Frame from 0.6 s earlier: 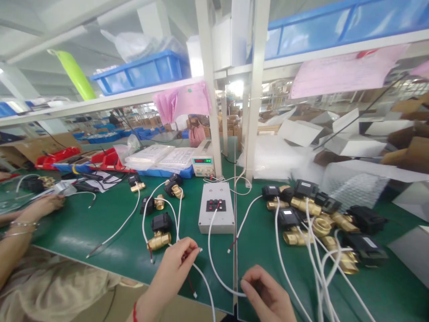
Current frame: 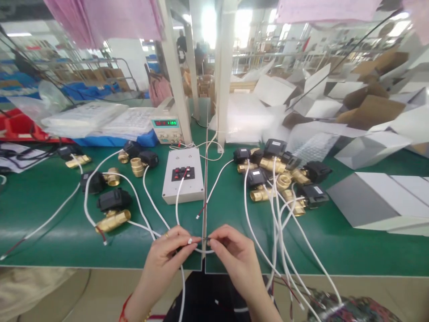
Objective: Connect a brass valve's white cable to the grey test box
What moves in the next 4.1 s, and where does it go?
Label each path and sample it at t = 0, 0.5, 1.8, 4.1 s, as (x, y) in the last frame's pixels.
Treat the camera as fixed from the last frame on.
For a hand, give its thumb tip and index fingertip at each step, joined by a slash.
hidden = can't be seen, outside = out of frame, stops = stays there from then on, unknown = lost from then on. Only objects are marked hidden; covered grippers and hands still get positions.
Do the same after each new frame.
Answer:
white test box lead: (178, 222) (177, 218) (178, 216) (171, 216)
white valve cable with small connector: (183, 282) (185, 280) (187, 282) (179, 271)
left hand: (194, 242)/(203, 243) (196, 240)/(199, 240) (198, 238)/(199, 252) (199, 243)/(199, 247)
right hand: (211, 242)/(210, 246) (211, 236)/(210, 239) (210, 240)/(210, 245) (200, 243)/(202, 250)

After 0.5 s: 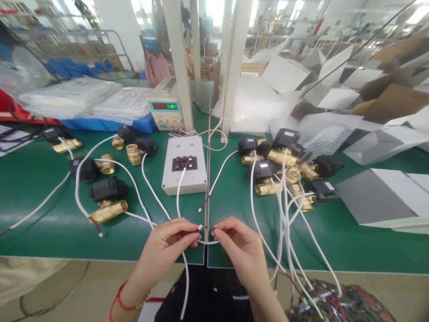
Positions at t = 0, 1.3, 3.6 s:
white valve cable with small connector: (187, 277) (189, 279) (181, 268)
left hand: (198, 235)/(202, 235) (201, 233)/(201, 247) (202, 238)/(201, 242)
right hand: (215, 231)/(214, 234) (214, 235)/(213, 240) (204, 238)/(205, 245)

